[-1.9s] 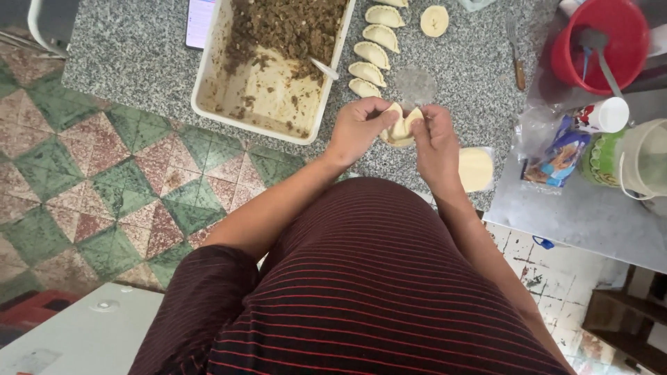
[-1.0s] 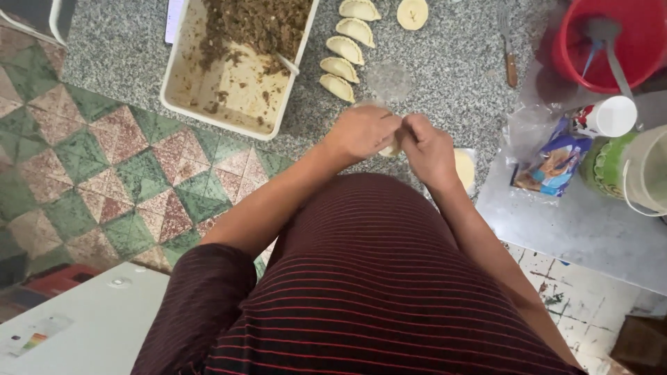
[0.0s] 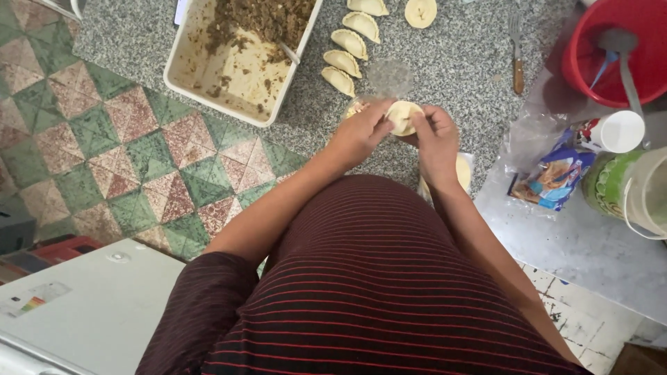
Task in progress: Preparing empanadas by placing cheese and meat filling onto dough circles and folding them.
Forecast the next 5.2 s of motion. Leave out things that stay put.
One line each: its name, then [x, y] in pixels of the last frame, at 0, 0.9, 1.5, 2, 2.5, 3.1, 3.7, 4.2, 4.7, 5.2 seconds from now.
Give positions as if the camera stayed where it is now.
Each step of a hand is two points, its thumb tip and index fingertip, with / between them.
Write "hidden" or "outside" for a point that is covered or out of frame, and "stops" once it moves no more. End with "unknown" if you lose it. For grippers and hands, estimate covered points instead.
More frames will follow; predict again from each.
round folded empanada: [403, 118] [395, 118] [451, 40] [458, 27] stops
stack of dough discs with plastic separators: [460, 174] [460, 174] [460, 174] [460, 174] [444, 175] [450, 163] [470, 118] [466, 121] [456, 125] [444, 125]
left hand: [396, 127]/[398, 102] [383, 123]/[392, 103] [333, 144]/[335, 131] [328, 145]/[330, 133] [350, 133]/[354, 120] [384, 135]/[397, 127] [451, 144]/[459, 139] [450, 150]/[447, 150] [439, 141]/[440, 142] [430, 146]/[436, 138]
right hand: [416, 112]/[413, 113] [396, 126]/[408, 107] [454, 44]/[460, 33] [467, 37]/[474, 27] [448, 176]/[467, 146] [454, 163]/[468, 152] [523, 121]/[481, 105] [521, 119]/[469, 110] [463, 146]/[460, 112] [445, 157]/[452, 124]

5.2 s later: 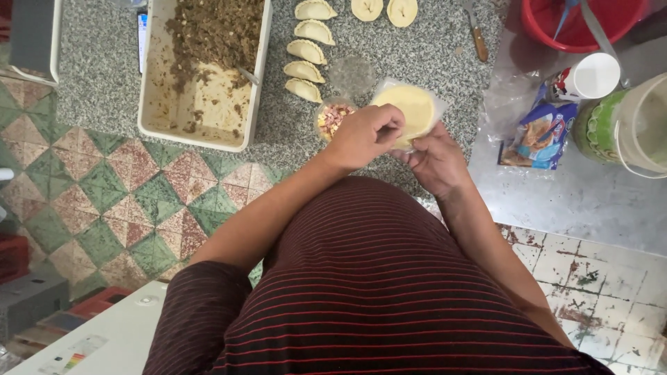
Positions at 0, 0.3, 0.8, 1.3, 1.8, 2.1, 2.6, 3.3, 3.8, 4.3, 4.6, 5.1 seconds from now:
left hand: [397, 136]/[400, 127] [399, 144]/[408, 127] [399, 143]/[398, 141] [404, 148]/[403, 142] [407, 156]/[408, 139] [403, 148]/[402, 145] [396, 143]/[394, 142] [400, 150]/[412, 125] [400, 152]/[411, 130] [399, 149]/[401, 136] [399, 146]/[393, 143] [394, 143]/[390, 141]
right hand: [412, 143]/[413, 110] [410, 145]/[413, 111] [412, 148]/[414, 112] [420, 139]/[422, 114] [416, 141]/[418, 118] [416, 145]/[415, 120] [406, 149]/[412, 117] [404, 150]/[406, 122] [400, 148]/[407, 121] [411, 136]/[412, 115] [422, 128]/[411, 118] [403, 140]/[406, 117]

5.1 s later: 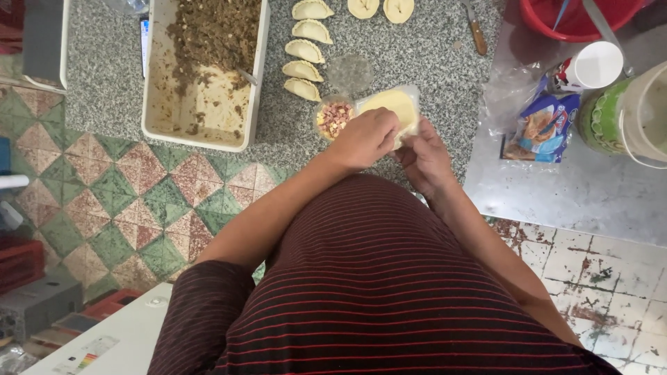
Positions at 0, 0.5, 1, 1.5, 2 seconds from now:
stack of dough discs with plastic separators: [391, 116] [387, 122] [394, 127] [402, 136] [407, 148]
single dough disc: [389, 112] [379, 116] [389, 120] [390, 125] [395, 138]
left hand: [392, 139]/[387, 137] [394, 138]/[393, 139] [393, 131]/[387, 123] [382, 125]/[383, 120] [384, 127]/[387, 122]
right hand: [400, 136]/[403, 113] [392, 133]/[398, 117] [400, 140]/[408, 115] [413, 140]/[419, 128] [411, 142]/[419, 101]

